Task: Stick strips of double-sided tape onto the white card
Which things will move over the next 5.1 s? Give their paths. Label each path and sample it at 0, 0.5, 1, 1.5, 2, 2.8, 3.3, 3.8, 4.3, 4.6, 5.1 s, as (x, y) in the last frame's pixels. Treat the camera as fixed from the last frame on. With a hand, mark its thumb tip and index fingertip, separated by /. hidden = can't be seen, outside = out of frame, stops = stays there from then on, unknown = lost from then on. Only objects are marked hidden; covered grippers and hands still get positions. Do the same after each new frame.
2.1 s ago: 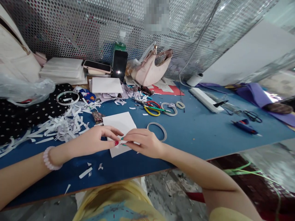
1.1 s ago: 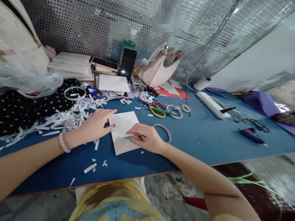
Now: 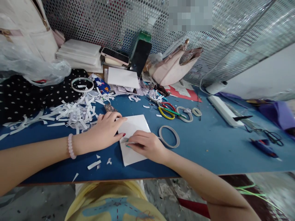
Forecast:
white card: (135, 138) (135, 138) (135, 137) (135, 137) (135, 137) (139, 139) (141, 143) (139, 143) (139, 142) (139, 142) (143, 136)
left hand: (123, 132)/(126, 121) (123, 132)/(126, 122) (122, 132)/(126, 122) (125, 139)/(127, 123) (125, 140)/(127, 123) (121, 142)/(125, 124) (125, 144)/(127, 127) (126, 150)/(133, 130) (128, 151)/(134, 131) (129, 151)/(134, 131) (125, 162)/(139, 144)
right hand: (128, 143)/(127, 145) (129, 144)/(128, 144) (129, 144)/(128, 145) (129, 144)/(128, 144) (129, 143)/(128, 144) (144, 131)/(141, 132) (145, 137)/(146, 138) (146, 135)/(145, 135) (149, 135)/(153, 138) (149, 136)/(152, 137) (153, 134)/(153, 135)

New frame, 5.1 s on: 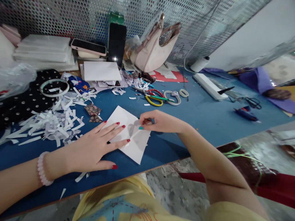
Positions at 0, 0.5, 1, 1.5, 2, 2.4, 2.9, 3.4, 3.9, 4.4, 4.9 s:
double-sided tape roll: hidden (156, 134) (156, 132) (155, 130) (154, 128) (155, 128) (156, 128) (158, 125) (160, 123) (159, 121) (158, 120)
left hand: (116, 164)/(128, 141) (116, 171)/(130, 149) (116, 171)/(130, 149) (117, 172)/(128, 151) (118, 172)/(129, 150) (117, 168)/(126, 156) (122, 162)/(128, 146) (121, 160)/(126, 149) (118, 162)/(126, 154) (114, 164)/(125, 155) (114, 163)/(125, 155)
right hand: (141, 127)/(141, 129) (143, 127)/(148, 130) (135, 125)/(139, 127) (133, 124)/(138, 126) (133, 125)/(138, 126) (133, 124)/(137, 126) (133, 125)/(137, 126) (126, 136)/(136, 124) (132, 126)/(136, 117) (140, 112)/(141, 109) (141, 118)/(142, 117)

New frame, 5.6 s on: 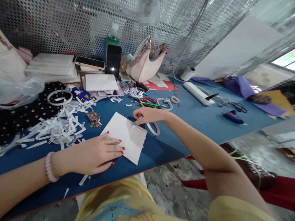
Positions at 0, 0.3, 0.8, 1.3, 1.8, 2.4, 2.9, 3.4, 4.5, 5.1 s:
white card: (125, 137) (126, 137) (125, 137) (126, 137) (120, 111) (117, 121) stops
double-sided tape roll: (153, 126) (152, 126) (152, 126) (154, 125) (151, 132) (147, 142) stops
green utility knife: (153, 105) (153, 105) (153, 105) (153, 105) (153, 105) (153, 105) (149, 104) (145, 124) (146, 123) (148, 111)
left hand: (111, 162)/(123, 157) (112, 161)/(123, 157) (112, 161)/(124, 157) (113, 160)/(124, 157) (106, 122)/(114, 122) (105, 127)/(106, 109) (112, 143)/(120, 136) (112, 142)/(120, 135) (112, 141)/(119, 135) (108, 137)/(110, 113)
right hand: (135, 124)/(140, 120) (134, 124)/(138, 121) (130, 128)/(137, 120) (135, 122)/(135, 123) (142, 111)/(137, 114) (133, 128)/(125, 128) (149, 103)/(145, 104) (139, 126)/(136, 127) (139, 125)/(137, 126) (149, 110)/(143, 108)

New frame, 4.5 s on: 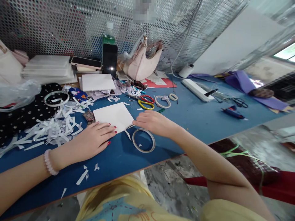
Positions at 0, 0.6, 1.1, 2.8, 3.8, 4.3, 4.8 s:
white card: (113, 118) (115, 120) (114, 118) (122, 109) (120, 123) stops
double-sided tape roll: (143, 140) (143, 140) (136, 138) (155, 138) (144, 144) (153, 129) (153, 128)
green utility knife: (143, 121) (146, 109) (153, 112) stops
left hand: (110, 141)/(117, 134) (105, 137)/(107, 112) (105, 135)/(105, 106) (121, 85)/(108, 95) (120, 131)/(122, 136) (111, 124)/(106, 128) (110, 135)/(110, 136)
right hand: (136, 124)/(135, 125) (147, 109)/(141, 106) (127, 138)/(129, 137) (143, 132)/(148, 128) (137, 144)/(132, 145) (147, 123)/(145, 119) (139, 128)/(132, 124)

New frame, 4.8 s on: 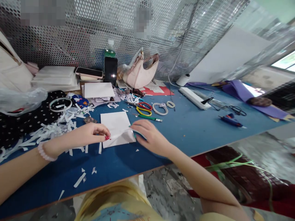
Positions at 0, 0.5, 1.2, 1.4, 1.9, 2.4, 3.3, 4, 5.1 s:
white card: (117, 129) (117, 129) (117, 129) (117, 129) (118, 140) (118, 140) (117, 141) (119, 141) (120, 141)
left hand: (108, 139)/(108, 140) (106, 134)/(110, 135) (100, 119)/(103, 118) (104, 124)/(103, 114) (107, 140)/(107, 128) (107, 141)/(107, 128) (109, 147)/(109, 130) (108, 147)/(108, 129) (111, 152)/(114, 130)
right hand: (136, 134)/(129, 129) (121, 134)/(118, 133) (124, 127)/(121, 129) (119, 133)/(117, 134) (117, 146)/(115, 147) (115, 147)/(114, 149) (115, 147)/(114, 150) (135, 136)/(135, 136) (134, 137)/(142, 137)

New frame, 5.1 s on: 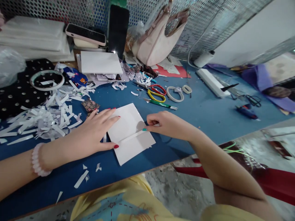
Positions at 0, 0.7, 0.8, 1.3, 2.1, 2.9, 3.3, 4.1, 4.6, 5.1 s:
white card: (129, 133) (129, 133) (130, 133) (130, 133) (130, 133) (130, 134) (129, 134) (132, 136) (135, 129) (123, 114)
double-sided tape roll: hidden hidden hidden hidden hidden hidden hidden (171, 133) (177, 127) (200, 118)
left hand: (117, 144)/(119, 118) (117, 144)/(120, 118) (117, 144)/(119, 119) (117, 143)/(126, 123) (112, 154)/(116, 149) (113, 147)/(118, 149) (121, 155)/(127, 143) (111, 151)/(117, 149) (105, 134)/(117, 132) (94, 108)/(100, 95)
right hand: (145, 127)/(155, 128) (143, 127)/(153, 128) (143, 127)/(153, 128) (143, 128)/(153, 128) (143, 127)/(153, 128) (143, 127)/(153, 128) (142, 128)/(151, 129) (146, 126)/(150, 129) (146, 121)/(158, 117) (149, 128)/(151, 131)

